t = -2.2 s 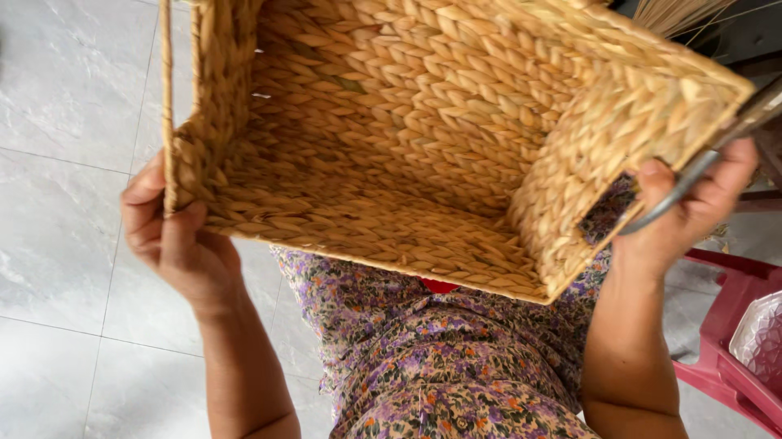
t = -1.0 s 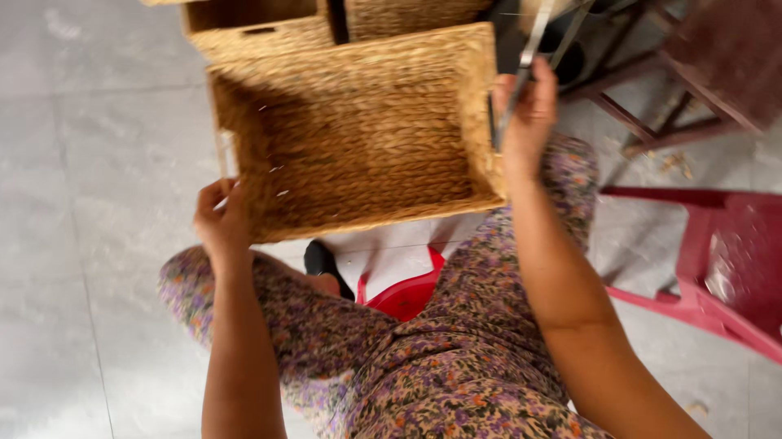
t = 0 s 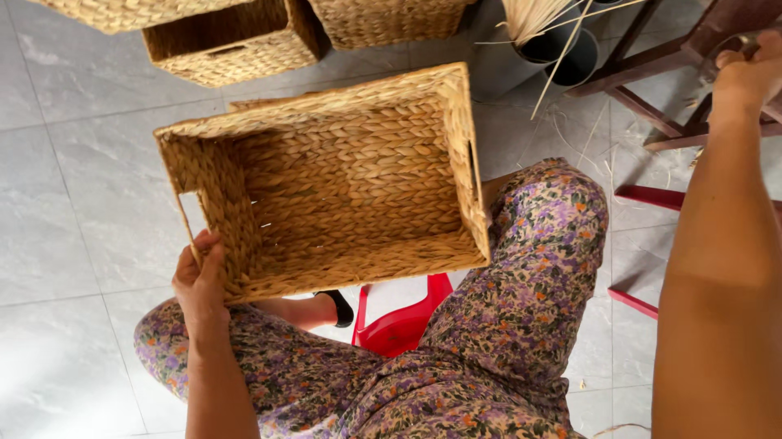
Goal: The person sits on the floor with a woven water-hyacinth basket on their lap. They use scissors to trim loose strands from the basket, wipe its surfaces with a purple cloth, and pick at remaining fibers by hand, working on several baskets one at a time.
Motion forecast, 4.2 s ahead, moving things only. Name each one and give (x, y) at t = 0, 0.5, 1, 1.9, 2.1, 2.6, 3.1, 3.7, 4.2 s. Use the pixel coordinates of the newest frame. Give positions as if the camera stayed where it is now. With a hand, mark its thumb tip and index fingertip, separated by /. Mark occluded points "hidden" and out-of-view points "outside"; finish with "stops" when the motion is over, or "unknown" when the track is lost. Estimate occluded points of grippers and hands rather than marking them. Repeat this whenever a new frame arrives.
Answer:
woven water-hyacinth basket: (330, 185) (348, 185) (316, 184) (319, 177) (324, 183) (330, 182) (331, 178) (214, 211) (75, 221)
left hand: (216, 241)/(213, 231) (234, 231)/(237, 207) (211, 269)/(213, 254) (209, 266)/(213, 238) (211, 267)/(216, 241) (213, 262)/(220, 242) (217, 264)/(222, 242) (111, 325)/(58, 303) outside
right hand: (714, 31)/(721, 17) (501, 134)/(506, 103) (530, 102)/(509, 83) (364, 160)/(358, 103) (353, 118)/(341, 73) (357, 104)/(328, 57) (359, 106)/(330, 58) (534, 107)/(523, 85) (477, 131)/(470, 116)

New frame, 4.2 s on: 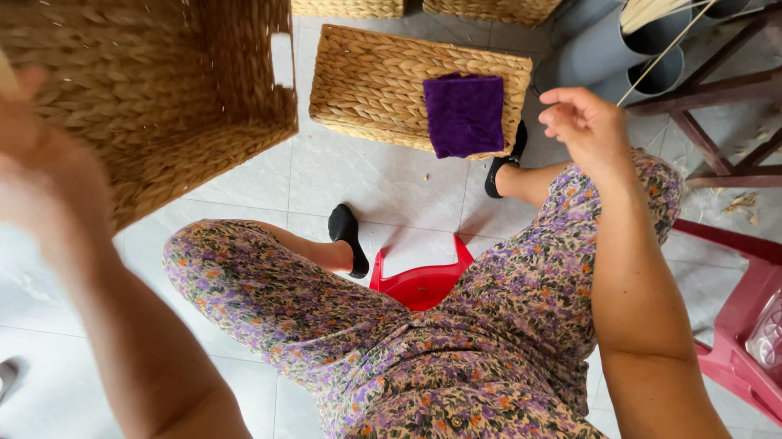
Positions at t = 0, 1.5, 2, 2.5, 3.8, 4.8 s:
woven water-hyacinth basket: (147, 91) (191, 104) stops
purple cloth: (464, 116) (462, 127) (457, 123) (465, 105) (666, 226) (571, 194)
woven water-hyacinth basket: hidden hidden hidden outside (470, 169) (412, 166)
right hand: (550, 115)/(546, 99) (451, 148)/(441, 102) (453, 141)/(434, 99) (452, 93)/(454, 74) (650, 237)/(664, 223) (538, 253)/(568, 204)

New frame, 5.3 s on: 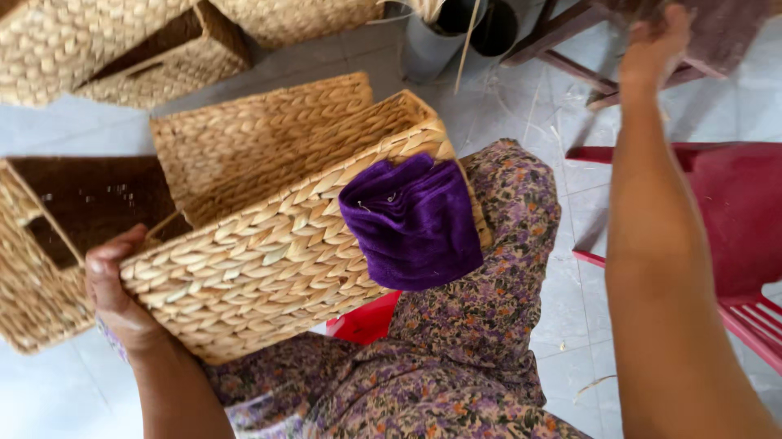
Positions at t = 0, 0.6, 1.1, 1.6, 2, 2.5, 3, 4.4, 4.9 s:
metal scissors: (648, 17) (663, 54) (478, 165) (444, 153) (428, 162) (429, 159) (420, 165) (473, 251) (454, 251)
woven water-hyacinth basket: (299, 232) (331, 213) (320, 221) (321, 217) (319, 219) (326, 218) (324, 216) stops
left hand: (99, 270)/(130, 253) (121, 224)/(138, 220) (313, 187)/(303, 174) (327, 171)/(313, 171) (319, 180)/(310, 173) (320, 170)/(308, 170) (325, 180)/(312, 162) (364, 245)/(356, 243) (360, 243)/(357, 239)
right hand: (652, 4)/outside (622, 51)/(650, 10) (509, 199)/(477, 157) (483, 184)/(446, 147) (470, 195)/(423, 159) (473, 194)/(424, 158) (464, 198)/(417, 165) (514, 283)/(480, 241) (492, 280)/(457, 242)

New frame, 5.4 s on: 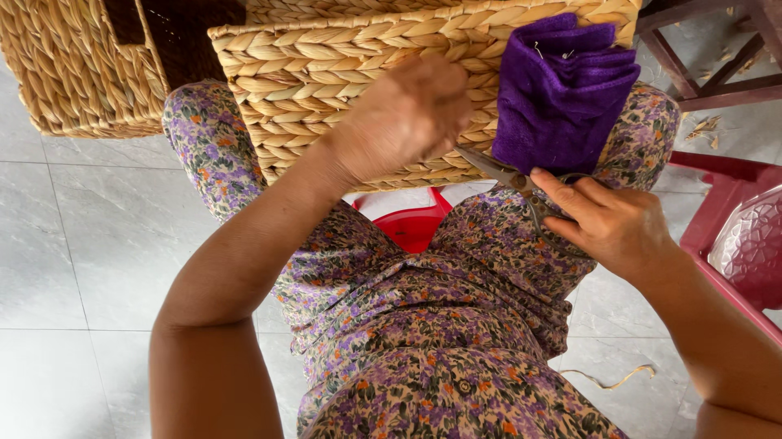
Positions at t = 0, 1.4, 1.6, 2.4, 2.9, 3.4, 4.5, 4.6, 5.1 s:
metal scissors: (520, 182) (694, 115) (770, 114) (780, 7) outside stops
purple cloth: (562, 95) (562, 95) (562, 95) (562, 95) (550, 98) (383, 84) (346, 85) (296, 90) (647, 50)
woven water-hyacinth basket: (422, 95) (425, 105) (395, 106) (380, 134) (405, 106) (440, 93) (441, 92) (434, 90) (430, 96)
left hand: (454, 118)/(463, 111) (261, 144)/(244, 118) (245, 147)/(228, 117) (213, 165)/(198, 153) (248, 126)/(214, 80) (231, 98)/(243, 45) (239, 94)/(240, 42) (223, 96)/(240, 43) (243, 97)/(250, 44)
right hand: (549, 225)/(537, 176) (640, 152)/(705, 110) (740, 99)/(781, 78) outside (486, 192)/(510, 102) (337, 152)/(336, 88) (318, 139)/(307, 90) (293, 158)/(260, 105) (627, 67)/(670, 13)

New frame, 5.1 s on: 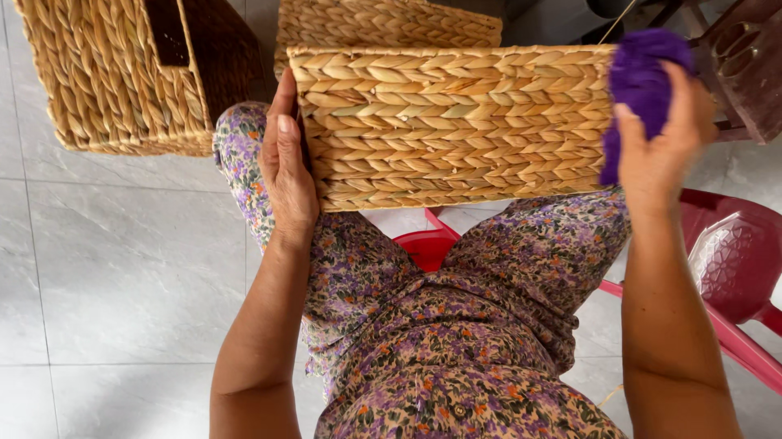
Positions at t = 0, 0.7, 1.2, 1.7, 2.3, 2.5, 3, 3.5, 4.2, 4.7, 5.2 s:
purple cloth: (643, 98) (391, 187) (512, 130) (445, 109) (413, 76) (318, 94) (606, 104) (351, 184) (434, 119) (545, 80) (396, 89)
woven water-hyacinth basket: (455, 127) (461, 126) (450, 124) (449, 123) (465, 122) (464, 121) (472, 126) (463, 124) (455, 122) (456, 124) (464, 124)
left hand: (283, 120)/(287, 73) (288, 118)/(277, 73) (295, 118)/(275, 71) (269, 117)/(270, 72) (261, 119)/(280, 69) (248, 118)/(279, 72) (284, 118)/(290, 67) (254, 118)/(275, 67) (262, 117)/(270, 68) (273, 121)/(277, 70) (270, 120)/(279, 71)
right hand: (616, 110)/(653, 69) (379, 229)/(371, 203) (462, 147)/(492, 119) (423, 129)/(432, 100) (355, 123)/(367, 82) (310, 150)/(287, 99) (565, 132)/(580, 99) (343, 229)/(319, 200) (383, 165)/(391, 128) (523, 102)/(544, 65) (355, 138)/(357, 92)

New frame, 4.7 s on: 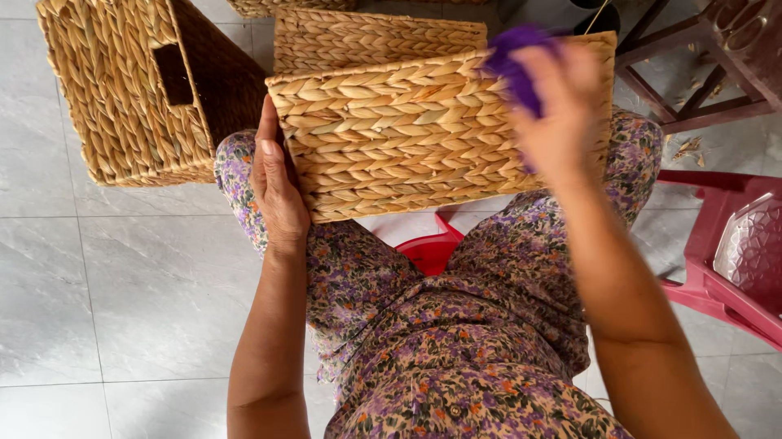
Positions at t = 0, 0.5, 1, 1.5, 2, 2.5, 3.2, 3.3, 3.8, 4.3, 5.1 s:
purple cloth: (523, 76) (380, 101) (544, 65) (367, 178) (529, 146) (401, 161) (607, 94) (560, 77) (360, 99) (555, 76) (606, 134)
woven water-hyacinth basket: (442, 128) (450, 127) (441, 128) (438, 126) (430, 130) (430, 126) (446, 126) (451, 126) (441, 126) (439, 128) (466, 131)
left hand: (266, 142)/(271, 97) (264, 142)/(272, 97) (266, 140)/(270, 95) (259, 138)/(258, 94) (259, 141)/(259, 99) (247, 139)/(251, 96) (263, 134)/(271, 89) (264, 136)/(271, 93) (253, 138)/(264, 95) (262, 140)/(268, 93) (371, 309)/(369, 234)
right hand: (512, 99)/(524, 61) (350, 151)/(345, 108) (528, 106)/(528, 68) (357, 223)/(339, 195) (520, 174)/(520, 153) (375, 210)/(360, 184) (570, 112)/(598, 76) (518, 106)/(546, 69) (360, 142)/(339, 106) (495, 125)/(511, 103) (590, 147)/(616, 114)

